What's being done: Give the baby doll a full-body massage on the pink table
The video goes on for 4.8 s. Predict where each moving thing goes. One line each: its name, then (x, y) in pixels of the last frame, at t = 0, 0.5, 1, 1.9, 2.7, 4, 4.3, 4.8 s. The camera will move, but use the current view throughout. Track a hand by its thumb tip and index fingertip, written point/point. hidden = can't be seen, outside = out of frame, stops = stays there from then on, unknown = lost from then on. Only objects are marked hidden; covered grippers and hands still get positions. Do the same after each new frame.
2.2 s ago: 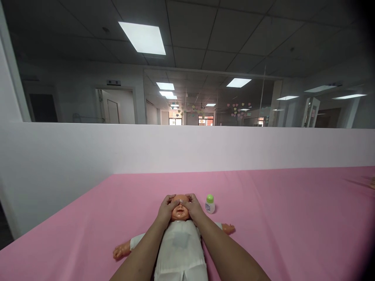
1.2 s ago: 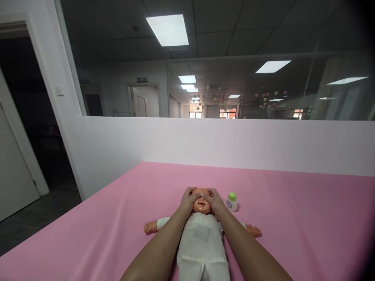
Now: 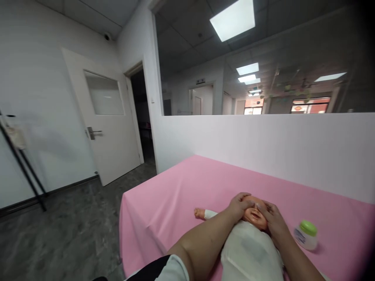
baby doll in white outfit: (252, 251) (247, 243) (246, 240) (246, 233) (245, 234) (249, 253) (249, 251) (248, 250)
left hand: (255, 204)/(250, 195) (249, 197)/(248, 195) (254, 205)/(249, 196) (255, 206)/(251, 196) (241, 196)/(244, 195) stops
right hand: (256, 204)/(260, 201) (260, 205)/(258, 200) (255, 206)/(258, 201) (257, 203)/(260, 202) (264, 206)/(261, 201) (270, 239)/(264, 233) stops

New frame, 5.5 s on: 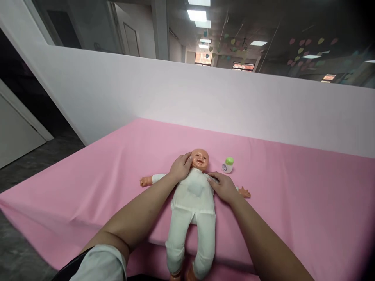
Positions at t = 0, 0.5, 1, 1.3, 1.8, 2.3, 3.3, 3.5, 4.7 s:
baby doll in white outfit: (195, 193) (193, 200) stops
left hand: (192, 156)/(192, 153) (216, 169)/(216, 164) (224, 156)/(224, 161) (221, 158)/(222, 162) (194, 159)/(204, 163) (185, 155)/(201, 157) (190, 159)/(208, 163) (191, 160)/(208, 164) (182, 153)/(198, 155)
right hand: (209, 178)/(206, 175) (225, 169)/(231, 156) (225, 173)/(227, 158) (227, 175)/(227, 158) (190, 198)/(193, 168) (186, 214)/(183, 183) (185, 211)/(189, 176) (189, 200)/(194, 171) (188, 210)/(187, 181)

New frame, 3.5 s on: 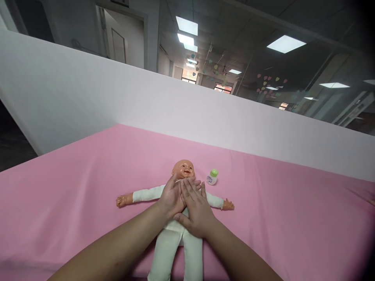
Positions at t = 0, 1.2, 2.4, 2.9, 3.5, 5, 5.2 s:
left hand: (177, 173)/(194, 176) (168, 165)/(184, 167) (178, 173)/(195, 179) (172, 167)/(187, 170) (182, 174)/(193, 179) (180, 186)/(180, 189) (190, 231)/(195, 229)
right hand: (173, 216)/(180, 184) (173, 228)/(173, 195) (171, 227)/(177, 191) (177, 221)/(175, 194) (173, 217)/(176, 187) (190, 202)/(185, 191) (196, 191)/(191, 186)

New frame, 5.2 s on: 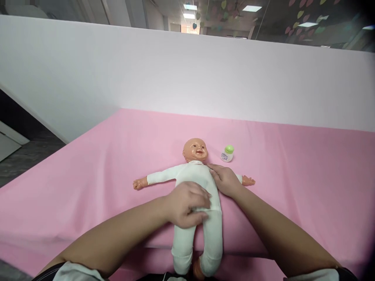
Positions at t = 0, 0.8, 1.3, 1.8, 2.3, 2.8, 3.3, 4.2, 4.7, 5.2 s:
left hand: (206, 212)/(211, 209) (189, 163)/(187, 168) (189, 164)/(187, 166) (210, 243)/(223, 227) (194, 171)/(196, 172) (187, 162)/(186, 166) (187, 163)/(188, 165) (202, 184)/(207, 174) (188, 163)/(189, 163) (189, 163)/(189, 163)
right hand: (210, 169)/(204, 164) (200, 230)/(187, 211) (200, 186)/(198, 168) (208, 170)/(203, 167) (208, 171)/(206, 165) (191, 251)/(176, 225) (198, 195)/(198, 168) (211, 170)/(208, 167) (197, 220)/(187, 199) (200, 185)/(199, 168)

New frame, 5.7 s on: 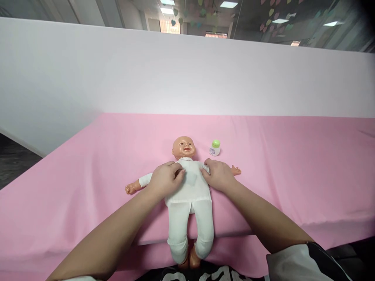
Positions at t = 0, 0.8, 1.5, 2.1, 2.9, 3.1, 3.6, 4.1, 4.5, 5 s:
baby doll in white outfit: (190, 183) (188, 179) (189, 174) stops
left hand: (183, 170)/(182, 174) (179, 167)/(172, 160) (151, 149)/(148, 149) (151, 151)/(149, 155) (153, 154)/(152, 152) stops
right hand: (202, 168)/(205, 166) (202, 164)/(210, 152) (227, 148)/(231, 144) (221, 152)/(224, 154) (223, 154)/(222, 154) (222, 154)/(223, 155) (222, 151)/(223, 154) (221, 156)/(225, 155) (225, 148)/(225, 153) (226, 152)/(225, 149)

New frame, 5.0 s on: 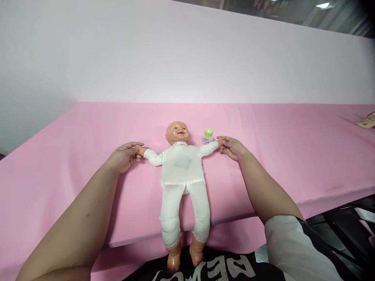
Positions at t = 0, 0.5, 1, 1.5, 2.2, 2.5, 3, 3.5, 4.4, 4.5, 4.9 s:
left hand: (141, 149)/(143, 146) (141, 144)/(142, 148) (142, 150)/(145, 145) (143, 146)/(144, 149) (142, 150)/(144, 146) (142, 147)/(141, 150) (142, 150)/(144, 144) (142, 149)/(142, 147) (142, 147)/(145, 144) (149, 154)/(150, 151) (154, 150)/(150, 149)
right hand: (219, 142)/(218, 139) (218, 139)/(220, 142) (219, 141)/(219, 139) (217, 137)/(221, 144) (220, 143)/(217, 140) (218, 142)/(222, 144) (218, 139)/(219, 141) (217, 143)/(220, 144) (218, 140)/(215, 138) (215, 144)/(212, 140) (210, 144)/(215, 136)

